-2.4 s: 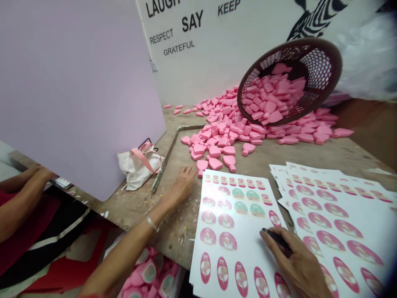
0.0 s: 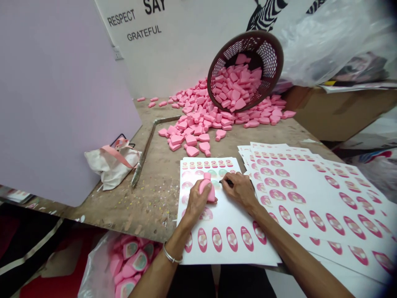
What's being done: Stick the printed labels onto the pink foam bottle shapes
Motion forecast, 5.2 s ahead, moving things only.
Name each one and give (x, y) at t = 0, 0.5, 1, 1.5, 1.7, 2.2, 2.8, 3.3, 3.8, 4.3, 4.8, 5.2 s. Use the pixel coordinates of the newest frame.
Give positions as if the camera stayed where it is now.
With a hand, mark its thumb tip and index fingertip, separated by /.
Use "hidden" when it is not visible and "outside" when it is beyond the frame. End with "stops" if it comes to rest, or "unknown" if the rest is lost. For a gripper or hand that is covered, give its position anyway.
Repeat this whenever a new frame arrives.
pink foam bottle: (207, 188) (206, 187) (205, 188) (206, 187) (204, 189) (204, 190) (207, 194) (207, 194) (207, 194) (206, 194) (208, 203) (150, 189)
small black blade tool: (227, 182) (225, 181) (224, 180) (241, 180) (235, 191) (229, 195) (229, 193) (229, 195) (228, 195) (227, 195) (225, 192) (212, 152)
green printed label: (216, 185) (216, 185) (214, 183) (224, 180) (214, 190) (207, 193) (208, 197) (207, 197) (206, 197) (205, 197) (206, 206) hidden
left hand: (212, 182)/(211, 182) (210, 181)/(209, 182) (209, 180)/(208, 181) (204, 179)/(207, 182) (193, 181)/(208, 182) (193, 186)/(204, 184) (189, 182)/(210, 184) (190, 181)/(210, 182) (191, 182)/(210, 182) (214, 197)/(209, 186) (198, 190)/(209, 197) (154, 184)/(149, 182)
right hand: (224, 180)/(224, 182) (218, 181)/(223, 181) (218, 180)/(222, 179) (228, 176)/(232, 181) (222, 187)/(221, 183) (215, 191)/(213, 188) (216, 192)/(214, 187) (214, 192)/(212, 187) (214, 192)/(213, 188) (217, 193)/(215, 185) (211, 196)/(218, 180) (207, 154)/(212, 153)

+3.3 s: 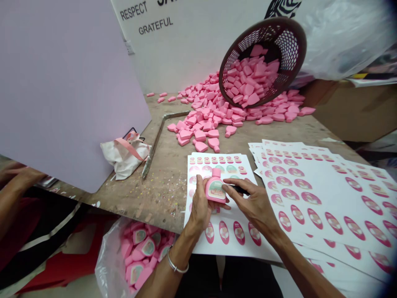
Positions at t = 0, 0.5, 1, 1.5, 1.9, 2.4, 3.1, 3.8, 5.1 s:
pink foam bottle: (216, 188) (216, 188) (215, 188) (216, 198) (160, 182) (171, 151) stops
pink foam bottle: (214, 143) (214, 143) (214, 143) (214, 143) (213, 142) (224, 180) (231, 180) (230, 184) (228, 184)
small black blade tool: (239, 190) (239, 189) (237, 189) (235, 187) (222, 147) (246, 170) (248, 181) (250, 185) (255, 188)
green printed label: (217, 190) (217, 189) (216, 190) (216, 200) hidden hidden hidden (170, 150) (170, 150)
green printed label: (235, 179) (235, 179) (235, 179) (235, 179) (235, 179) hidden hidden (239, 185) (228, 185)
left hand: (200, 174)/(220, 177) (201, 175)/(220, 177) (225, 190)/(219, 180) (208, 183)/(218, 191) (164, 176)/(159, 174) (227, 184)/(228, 178) (237, 174)/(233, 178) (237, 179)/(233, 183) (216, 169)/(236, 178)
right hand: (224, 186)/(222, 181) (224, 186)/(223, 182) (228, 187)/(225, 179) (220, 190)/(228, 175) (217, 150)/(221, 149) (236, 169)/(237, 174) (245, 179)/(246, 183) (248, 183)/(249, 188) (239, 183)/(235, 181)

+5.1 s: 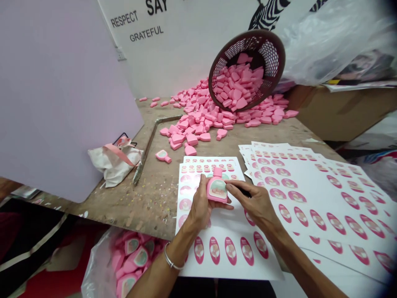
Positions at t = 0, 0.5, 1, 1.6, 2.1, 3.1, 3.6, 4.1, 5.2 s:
pink foam bottle: (217, 187) (218, 187) (220, 192) (165, 186) (163, 182) stops
pink foam bottle: (190, 150) (190, 150) (190, 150) (187, 148) (195, 154) (220, 175) (220, 176) (216, 176) (217, 180)
small black blade tool: (242, 190) (243, 190) (231, 183) (220, 172) (212, 164) (235, 175) (236, 174) (249, 169) (238, 182)
green printed label: (218, 188) (218, 188) (220, 193) (163, 186) (162, 181) stops
green printed label: hidden hidden hidden hidden hidden hidden hidden (232, 167) (217, 180)
left hand: (205, 173)/(225, 180) (209, 174)/(225, 180) (212, 181)/(219, 184) (163, 178)/(161, 172) unknown
right hand: (227, 186)/(224, 183) (227, 186)/(225, 183) (217, 185)/(225, 169) (185, 152)/(192, 150) (210, 162)/(212, 170) (231, 175)/(232, 176) (231, 174)/(234, 176) (238, 166)/(239, 171) (225, 178)/(222, 178)

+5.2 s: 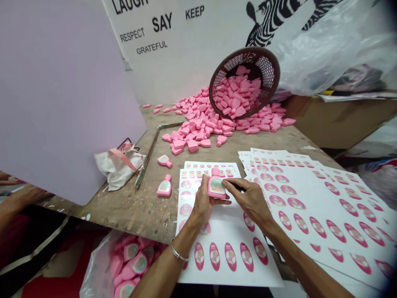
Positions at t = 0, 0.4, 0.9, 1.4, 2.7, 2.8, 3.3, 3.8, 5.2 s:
pink foam bottle: (216, 185) (216, 185) (212, 188) (164, 192) (160, 187) stops
pink foam bottle: (221, 140) (221, 140) (221, 140) (221, 138) (207, 184) (207, 184) (207, 184) (207, 184) (204, 187)
small black blade tool: (236, 187) (232, 187) (223, 179) hidden (222, 179) (222, 179) (226, 175) (221, 177) (223, 185)
green printed label: (217, 185) (217, 187) (212, 190) hidden (158, 186) stops
green printed label: (202, 175) (202, 175) (202, 175) (202, 175) hidden hidden hidden (213, 178) (204, 189)
left hand: (205, 173)/(223, 182) (220, 179)/(221, 179) (211, 184)/(210, 181) (165, 187)/(164, 182) (211, 178)/(210, 181) (212, 178)/(210, 181) (210, 177)/(209, 179) (210, 177)/(209, 179) (189, 175)/(212, 185)
right hand: (224, 183)/(222, 183) (225, 185)/(223, 178) (213, 177)/(218, 169) (215, 141)/(224, 141) (220, 178)/(221, 181) (220, 178)/(221, 181) (221, 175)/(224, 177) (217, 178)/(219, 180) (212, 184)/(211, 182)

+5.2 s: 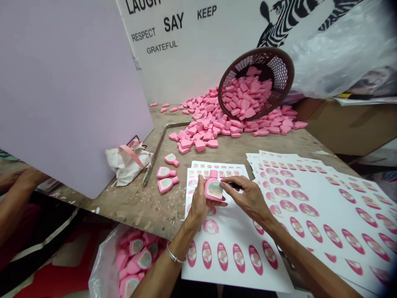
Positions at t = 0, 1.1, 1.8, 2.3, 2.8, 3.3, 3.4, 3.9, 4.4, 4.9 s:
pink foam bottle: (213, 187) (213, 189) (217, 195) (217, 192) (215, 192) (217, 190) (217, 190) (216, 190) (213, 192) (212, 190)
small black blade tool: (234, 185) (232, 188) (234, 195) (235, 189) (230, 189) (232, 190) (232, 190) (230, 189) (227, 194) (227, 186)
green printed label: (215, 189) (214, 191) (217, 197) (218, 195) (216, 195) (219, 194) (218, 194) (216, 194) (213, 196) (212, 190)
left hand: (200, 174)/(221, 185) (226, 197)/(219, 186) (224, 200)/(224, 191) (231, 203)/(225, 187) (226, 200)/(218, 182) (228, 198)/(220, 180) (228, 198)/(221, 181) (225, 201)/(221, 183) (223, 204)/(220, 185) (216, 194)/(221, 183)
right hand: (222, 184)/(221, 182) (226, 188)/(224, 187) (233, 198)/(221, 188) (223, 191)/(223, 190) (221, 189)/(221, 193) (224, 191)/(225, 192) (225, 192)/(227, 193) (224, 190)/(225, 189) (221, 193)/(222, 193) (218, 184)/(221, 185)

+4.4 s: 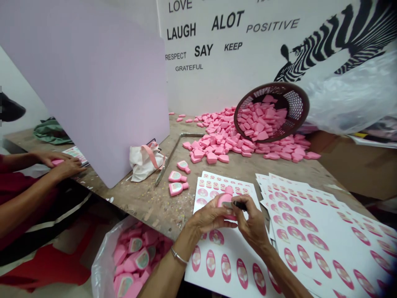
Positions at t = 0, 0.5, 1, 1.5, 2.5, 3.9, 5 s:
small black blade tool: (239, 204) (239, 197) (241, 197) (241, 197) (245, 200) stops
left hand: (236, 212)/(232, 196) (230, 202)/(234, 194) (222, 189)/(226, 190) (222, 188)/(234, 194) (220, 188)/(231, 188) (219, 185)/(236, 193) (221, 187)/(235, 194)
right hand: (234, 202)/(234, 203) (231, 194)/(233, 196) (232, 194)/(233, 194) (232, 193)/(233, 193) (235, 194)/(236, 195) (230, 197)/(236, 195) (232, 193)/(236, 196)

